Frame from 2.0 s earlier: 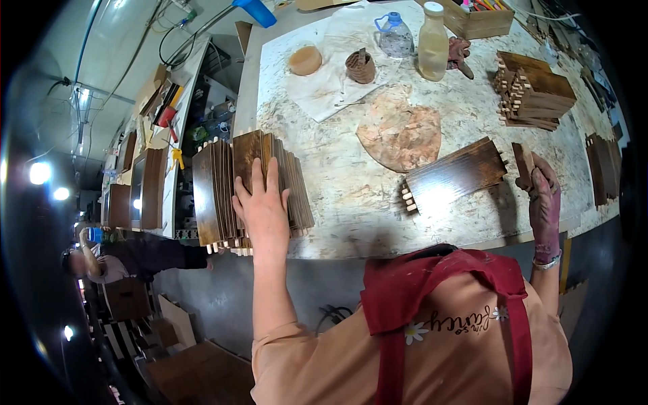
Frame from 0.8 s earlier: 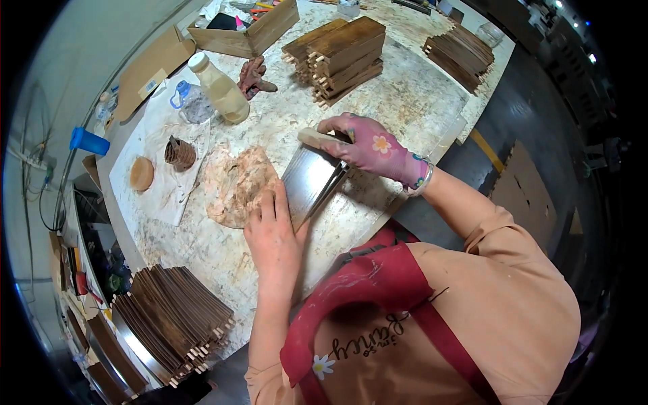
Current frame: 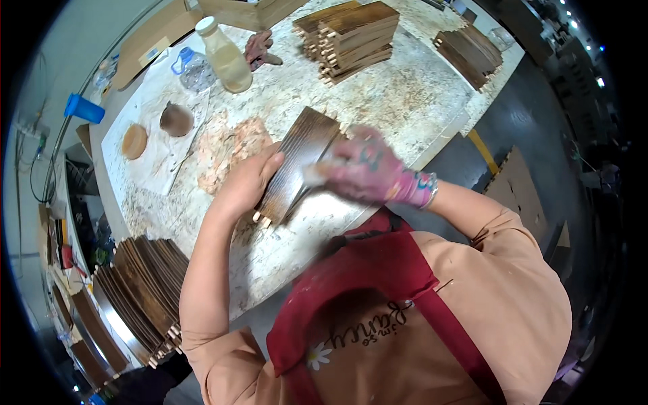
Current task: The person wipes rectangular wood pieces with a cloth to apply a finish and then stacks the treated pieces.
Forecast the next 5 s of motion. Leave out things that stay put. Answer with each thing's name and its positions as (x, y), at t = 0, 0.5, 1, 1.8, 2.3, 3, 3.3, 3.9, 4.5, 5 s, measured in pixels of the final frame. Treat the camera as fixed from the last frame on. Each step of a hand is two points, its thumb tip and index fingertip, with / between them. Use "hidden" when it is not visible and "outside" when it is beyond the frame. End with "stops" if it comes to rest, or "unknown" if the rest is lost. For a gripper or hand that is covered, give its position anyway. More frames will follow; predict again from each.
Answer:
sanding block: (322, 172) (277, 155) (249, 203) (266, 114) (243, 253) (279, 98) (294, 92) (366, 89) (320, 104) (348, 123)
stained peach cloth: (231, 150) (231, 150) (231, 150) (286, 193) (306, 122) hidden hidden hidden (247, 142) (247, 142)
dark rectangular wood piece: (297, 166) (287, 184) (286, 197) (300, 164) (304, 170) (295, 158) (302, 157) (268, 145) (308, 145) (290, 155)
left hand: (281, 155)/(279, 149) (337, 172)/(330, 148) (327, 173)/(327, 144) (273, 222)/(259, 194) (287, 164)/(293, 115) (243, 133)/(237, 121) (298, 197)/(277, 147) (243, 162)/(237, 143) (307, 182)/(282, 142) (303, 179)/(300, 149)
right hand: (337, 179)/(322, 164) (312, 162)/(283, 139) (265, 189)/(245, 193) (283, 119)/(277, 104) (261, 263)/(241, 249) (289, 102)/(280, 96) (312, 100)/(293, 91) (378, 95)/(358, 86) (331, 109)/(327, 99) (361, 131)/(351, 114)

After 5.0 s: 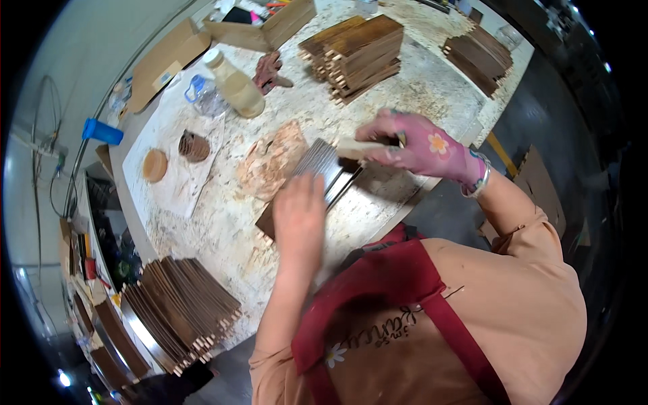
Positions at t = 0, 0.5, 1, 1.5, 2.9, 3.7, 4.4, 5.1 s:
sanding block: (359, 151) (275, 195) (271, 222) (239, 177) (302, 126) (350, 79) (345, 127) (351, 185)
stained peach cloth: (270, 162) (270, 162) (270, 162) (270, 162) (271, 209) (252, 217) (235, 223) (235, 223)
dark rectangular wood piece: (306, 182) (308, 195) (315, 202) (310, 191) (314, 203) (334, 187) stops
dark rectangular wood piece: (164, 309) (164, 309) (164, 309) (164, 309) (164, 309) (236, 215) (319, 177) (318, 188)
left hand: (319, 204)/(315, 175) (329, 203)/(329, 178) (330, 206)/(329, 180) (330, 201)/(329, 174) (267, 215)/(253, 200) (249, 246)/(217, 228) (315, 211)/(282, 182) (300, 183)/(293, 168)
right hand: (371, 159)/(362, 141) (285, 195)/(276, 182) (292, 207)/(275, 204) (256, 181)/(242, 169) (320, 123)/(304, 121) (370, 81)/(351, 75) (352, 127)/(346, 124) (364, 204)/(349, 179)

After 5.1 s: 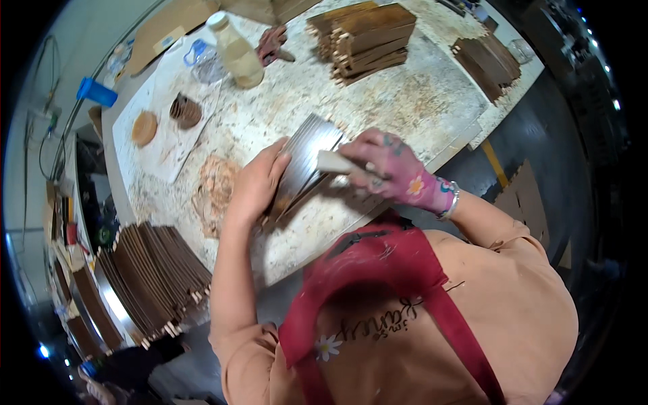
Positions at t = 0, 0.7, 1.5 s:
sanding block: (338, 164) (367, 114) (247, 180)
dark rectangular wood piece: (304, 165) (297, 167) (283, 185)
left hand: (286, 159)/(280, 143) (289, 153)/(287, 144) (340, 164)/(332, 142)
right hand: (350, 185)/(337, 157) (377, 130)/(368, 105) (254, 173)/(247, 161)

